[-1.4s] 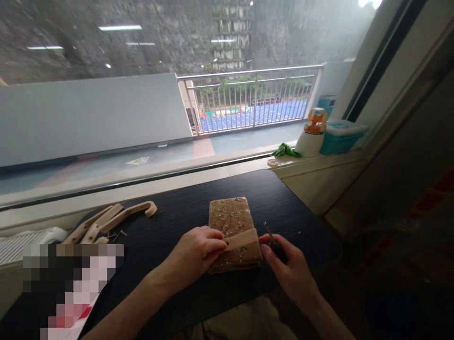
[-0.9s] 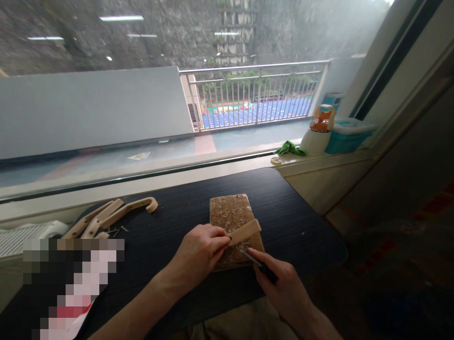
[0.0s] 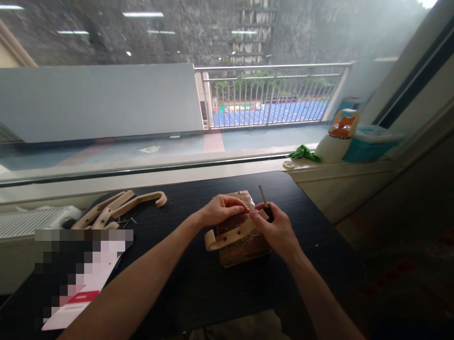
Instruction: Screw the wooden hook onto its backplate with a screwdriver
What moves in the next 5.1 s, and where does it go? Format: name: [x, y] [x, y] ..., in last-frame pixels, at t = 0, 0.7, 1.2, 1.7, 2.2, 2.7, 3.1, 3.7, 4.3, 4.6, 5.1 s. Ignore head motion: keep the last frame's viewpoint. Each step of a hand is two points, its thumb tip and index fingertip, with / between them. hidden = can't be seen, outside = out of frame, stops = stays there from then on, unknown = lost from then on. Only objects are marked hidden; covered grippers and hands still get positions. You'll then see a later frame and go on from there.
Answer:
wooden hook with two holes: [233, 235] [231, 267] [230, 274] [237, 273] stops
black-handled screwdriver: [267, 207] [272, 247] [273, 259] stops
rough brown backplate block: [242, 231] [234, 254] stops
left hand: [246, 210]/[250, 211] [240, 238]/[249, 241] [227, 260]/[238, 257] [226, 272]/[236, 278] [229, 275]/[238, 272] [234, 273]/[238, 281] [233, 275]/[237, 283] [235, 269]/[241, 276] [232, 269]/[240, 276] [234, 270]/[239, 279] [231, 273]/[236, 284]
right hand: [254, 211]/[258, 209] [254, 249]/[261, 255] [260, 261]/[259, 263] stops

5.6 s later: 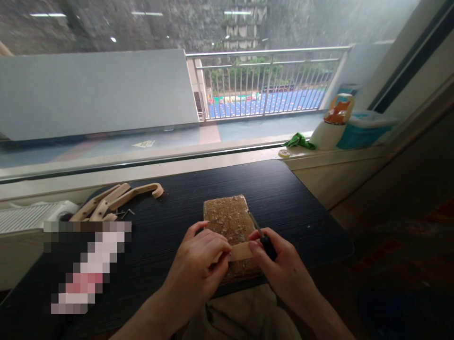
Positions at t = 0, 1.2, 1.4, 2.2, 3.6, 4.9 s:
wooden hook with two holes: [234, 252] [230, 252] [231, 252] [232, 258] [226, 258] [223, 256]
black-handled screwdriver: [262, 238] [257, 228] [258, 229] [258, 230] [266, 235] [231, 250]
left hand: [224, 254]/[232, 259] [215, 282]/[222, 255] [215, 282]/[218, 253] [218, 278]/[222, 262] [222, 285]/[229, 261] [221, 263]/[228, 263]
right hand: [253, 243]/[251, 246] [249, 232]/[254, 223] [248, 232]/[253, 225] [248, 233]/[253, 229] [262, 244]/[259, 232] [234, 256]/[234, 255]

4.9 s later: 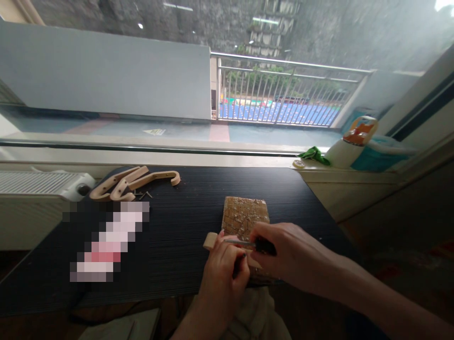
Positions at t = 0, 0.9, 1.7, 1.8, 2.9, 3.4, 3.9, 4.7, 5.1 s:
wooden hook with two holes: [243, 249] [244, 250] [249, 259] [249, 258] [250, 252] [251, 252] [251, 252] [212, 240] [250, 252]
black-handled screwdriver: [255, 245] [247, 241] [266, 251] [266, 249] [274, 248] [272, 246] [251, 244] stops
right hand: [259, 250]/[258, 250] [245, 250]/[258, 258] [273, 255]/[274, 265] [271, 253]/[273, 263] [278, 255]/[278, 257] [271, 249]/[279, 260] [267, 244]/[275, 261] [259, 244]/[262, 255] [265, 238]/[275, 252]

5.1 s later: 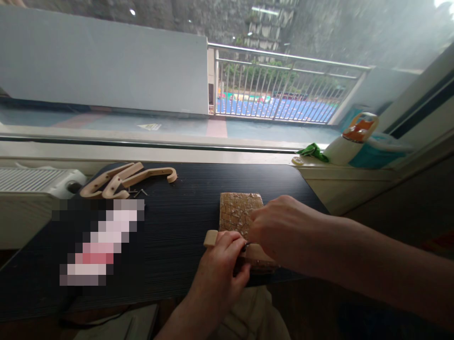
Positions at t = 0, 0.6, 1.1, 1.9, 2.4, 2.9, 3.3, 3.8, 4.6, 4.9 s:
black-handled screwdriver: [248, 243] [253, 241] [274, 233] [284, 230] [278, 233] [277, 235] [285, 237] [282, 244] [278, 250] [273, 246]
left hand: [243, 261]/[251, 253] [239, 260]/[253, 244] [241, 255]/[253, 243] [240, 251]/[249, 239] [217, 247]/[229, 236] [245, 246]/[251, 246] [242, 245]/[247, 247] [241, 242]/[247, 244] [241, 246]/[248, 249] [240, 246]/[248, 248]
right hand: [265, 239]/[276, 253] [273, 245]/[272, 255] [267, 241]/[260, 227] [276, 237]/[268, 228] [269, 241]/[270, 240] [269, 240]/[267, 240] [285, 245]/[276, 233] [286, 251]/[271, 241] [287, 255]/[273, 252] [280, 251]/[272, 256]

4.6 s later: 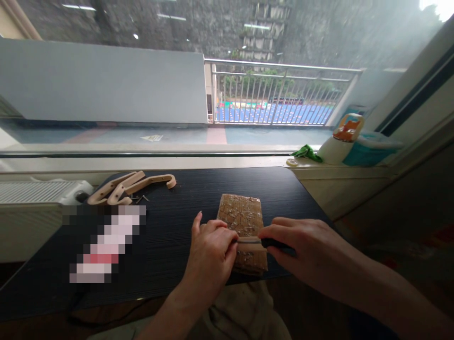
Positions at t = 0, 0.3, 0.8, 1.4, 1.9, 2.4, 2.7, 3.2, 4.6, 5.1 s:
black-handled screwdriver: [264, 242] [260, 239] [246, 238] [239, 234] [240, 233] stops
left hand: [233, 242]/[240, 244] [233, 242]/[240, 243] [232, 241]/[241, 239] [230, 242]/[240, 227] [228, 243]/[239, 226] [221, 245]/[232, 223] [214, 249]/[219, 220] [218, 251]/[208, 223] stops
right hand: [272, 246]/[260, 244] [266, 242]/[259, 248] [261, 247]/[260, 255] [246, 234]/[245, 244] [249, 234]/[237, 240] [248, 234]/[249, 239] [252, 231]/[247, 236] [249, 230]/[244, 236] [253, 225]/[247, 232] [251, 227]/[249, 232]

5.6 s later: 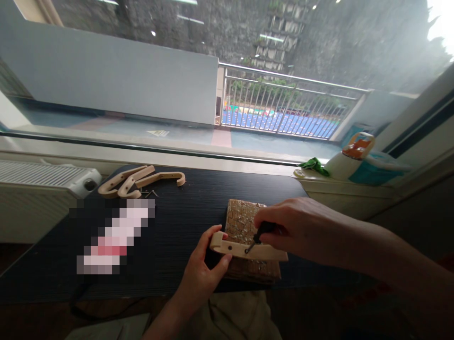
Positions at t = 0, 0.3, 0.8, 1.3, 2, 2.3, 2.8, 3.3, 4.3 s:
small metal screw: [247, 251] [247, 253] [248, 265] [246, 272] [249, 270] stops
left hand: [226, 253]/[220, 228] [228, 256]/[220, 225] [233, 260]/[212, 220] [233, 258]/[213, 219] [232, 258]/[216, 220] [233, 258]/[215, 219] [233, 258]/[216, 219] [229, 263]/[237, 250] [241, 272]/[247, 259]
right hand: [267, 235]/[266, 238] [270, 234]/[265, 237] [263, 235]/[261, 230] [260, 240]/[258, 232] [258, 238]/[255, 229] [257, 239]/[254, 228] [252, 234]/[251, 230] [255, 238]/[251, 230] [252, 237]/[248, 231]

